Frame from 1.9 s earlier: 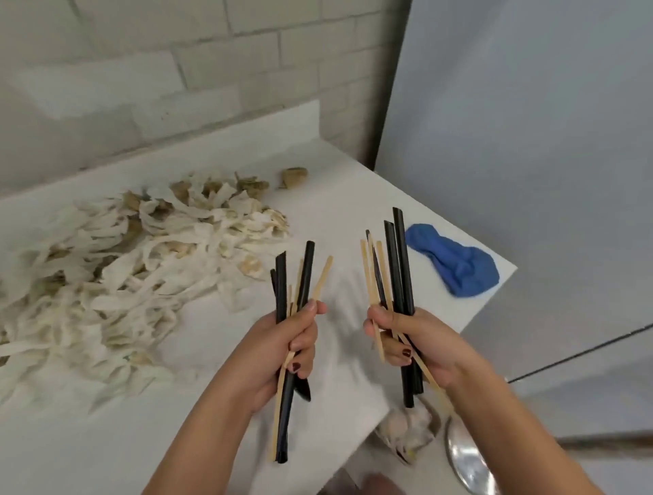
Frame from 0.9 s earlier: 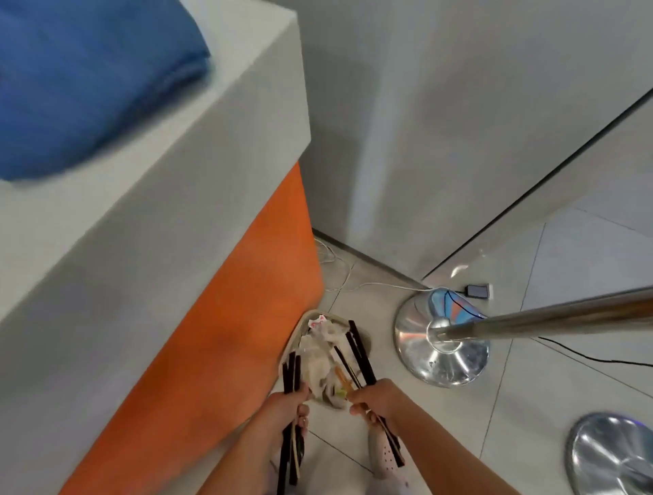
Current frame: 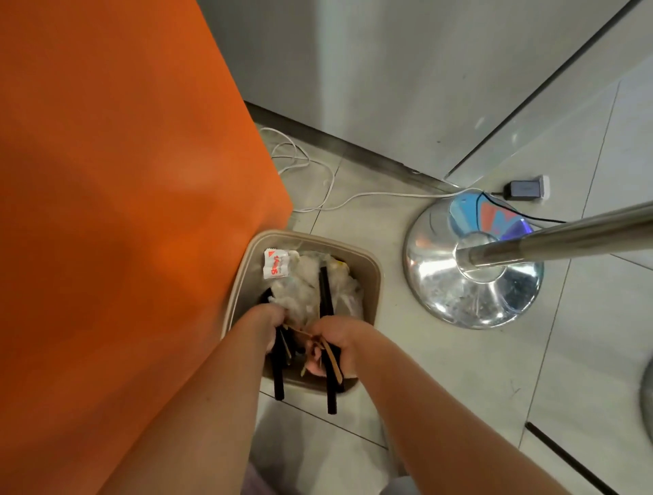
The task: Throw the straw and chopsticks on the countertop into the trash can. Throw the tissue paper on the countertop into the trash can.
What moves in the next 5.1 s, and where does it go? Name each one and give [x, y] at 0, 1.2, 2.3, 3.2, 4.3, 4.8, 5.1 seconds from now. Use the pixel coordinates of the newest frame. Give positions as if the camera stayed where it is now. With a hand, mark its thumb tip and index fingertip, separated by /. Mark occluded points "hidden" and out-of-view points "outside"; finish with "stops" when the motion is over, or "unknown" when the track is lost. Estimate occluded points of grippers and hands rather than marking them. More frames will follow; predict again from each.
bundle of black straws and wooden chopsticks: [280, 349] [275, 347] outside stops
bundle of black straws and wooden chopsticks: [329, 342] [327, 310] [328, 437] hidden hidden hidden hidden
left hand: [285, 315]/[299, 333] [285, 310]/[282, 314] [54, 395]/[108, 332] unknown
right hand: [305, 338]/[301, 342] [322, 296]/[316, 299] [315, 323]/[301, 363] unknown

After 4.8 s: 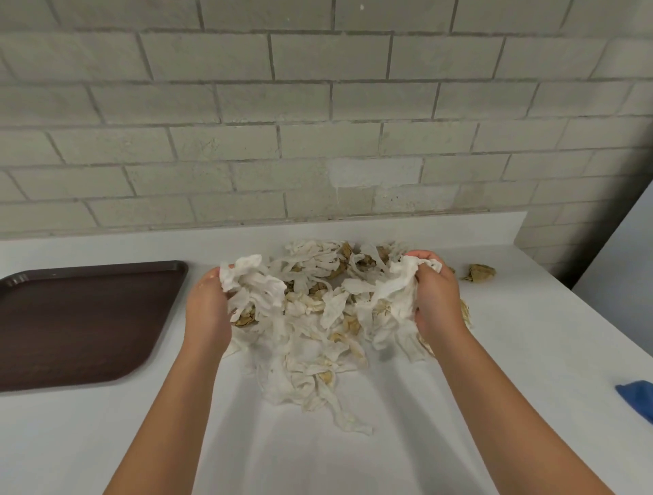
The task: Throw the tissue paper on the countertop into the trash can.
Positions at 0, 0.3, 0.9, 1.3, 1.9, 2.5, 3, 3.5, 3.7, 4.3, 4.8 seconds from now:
handful of white tissue strips: [321, 296] [318, 352] [313, 428] [344, 428] outside outside outside outside stops
wad of stained white tissue strips: hidden hidden [305, 354] [305, 354] [305, 354] [305, 354] [305, 354] [305, 354] [305, 354] [305, 354] [290, 357]
left hand: [229, 279]/[238, 270] [244, 294]/[242, 297] [282, 419]/[261, 427] [279, 432]/[282, 408] outside outside outside outside outside [363, 422]/[310, 374] [264, 385]/[284, 366]
right hand: [411, 268]/[405, 259] [394, 328]/[383, 325] [344, 441]/[354, 419] [401, 415]/[388, 407] outside outside outside outside outside [384, 390]/[388, 350] [300, 368]/[306, 324]

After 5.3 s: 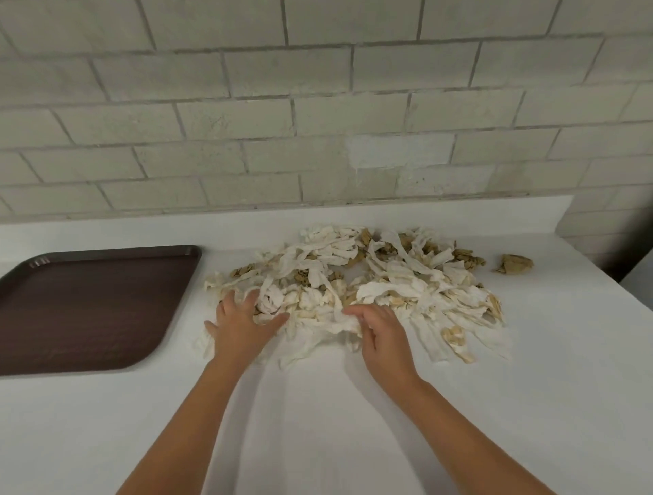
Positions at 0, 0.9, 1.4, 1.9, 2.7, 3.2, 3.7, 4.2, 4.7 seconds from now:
wad of stained white tissue strips: [306, 322] [312, 324] [311, 354] [332, 377] outside outside outside outside outside
left hand: [284, 313]/[257, 293] [238, 262]/[244, 261] [266, 358]/[274, 353] [294, 399]/[297, 376] outside outside outside outside outside
right hand: [365, 321]/[343, 310] [371, 296]/[372, 286] [344, 380]/[357, 384] [365, 403]/[379, 394] outside outside outside outside outside

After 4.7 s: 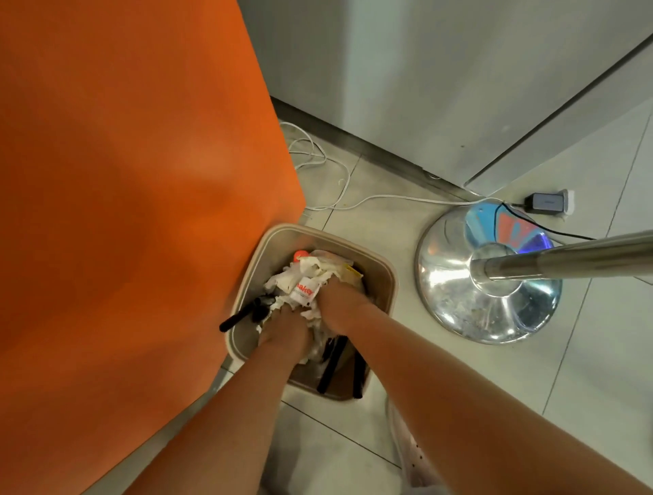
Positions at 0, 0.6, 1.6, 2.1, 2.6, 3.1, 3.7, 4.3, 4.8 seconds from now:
wad of stained white tissue strips: [301, 296] [289, 342] stops
left hand: [307, 333]/[296, 311] [250, 324]/[281, 277] unknown
right hand: [321, 303]/[316, 285] [265, 335]/[251, 247] unknown

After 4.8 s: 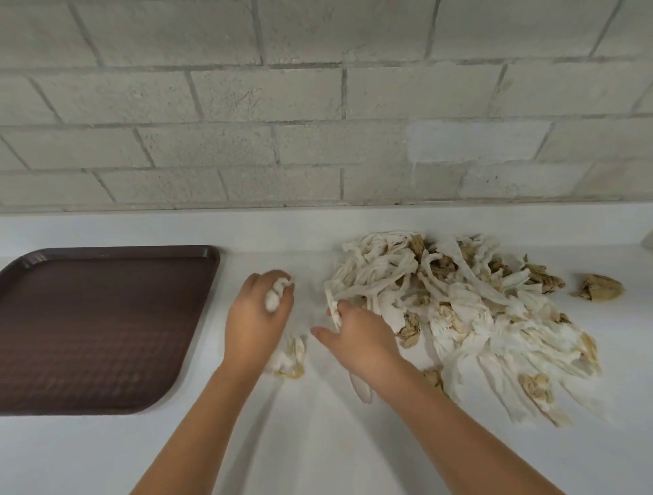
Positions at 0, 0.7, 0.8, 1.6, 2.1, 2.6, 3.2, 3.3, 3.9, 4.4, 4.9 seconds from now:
crumpled white and brown tissue scraps: [278, 296] [296, 359] [291, 363] outside outside outside outside outside outside hidden hidden
tissue scraps with a white plastic spoon: [342, 332] [403, 359] [431, 383] outside outside outside outside outside outside hidden hidden
left hand: [289, 287]/[287, 278] [305, 348]/[301, 363] [313, 351]/[305, 367] outside outside outside outside outside outside outside [397, 297]/[365, 265]
right hand: [312, 322]/[332, 313] [388, 325]/[377, 337] [417, 336]/[403, 351] outside outside outside outside outside outside outside/[588, 466] [422, 346]/[430, 315]

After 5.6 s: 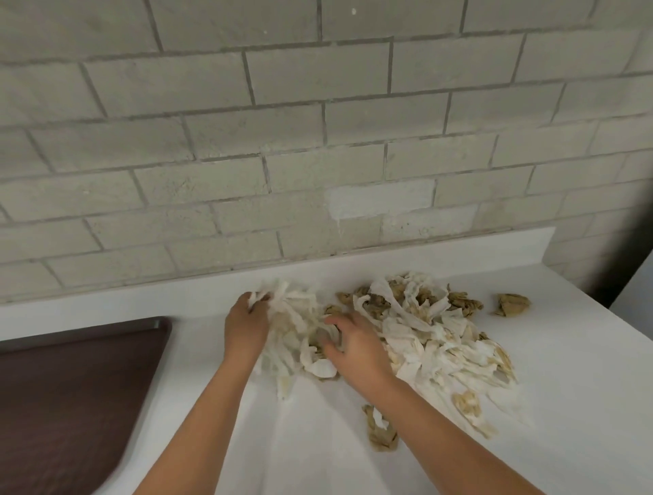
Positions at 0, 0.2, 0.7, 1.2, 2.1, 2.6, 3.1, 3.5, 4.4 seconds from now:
large clump of white tissue strips: [291, 327] [274, 344] [274, 350] [266, 371] [279, 385] [361, 403] outside outside outside
left hand: [260, 300]/[268, 297] [230, 304]/[238, 312] [221, 362]/[226, 362] [288, 415]/[259, 389] [263, 429]/[258, 397] [368, 422]/[367, 405] outside outside outside
right hand: [320, 333]/[324, 313] [305, 380]/[306, 352] [331, 311]/[330, 317] [286, 317]/[273, 308] [288, 367]/[284, 355] [410, 402]/[401, 393] outside outside outside

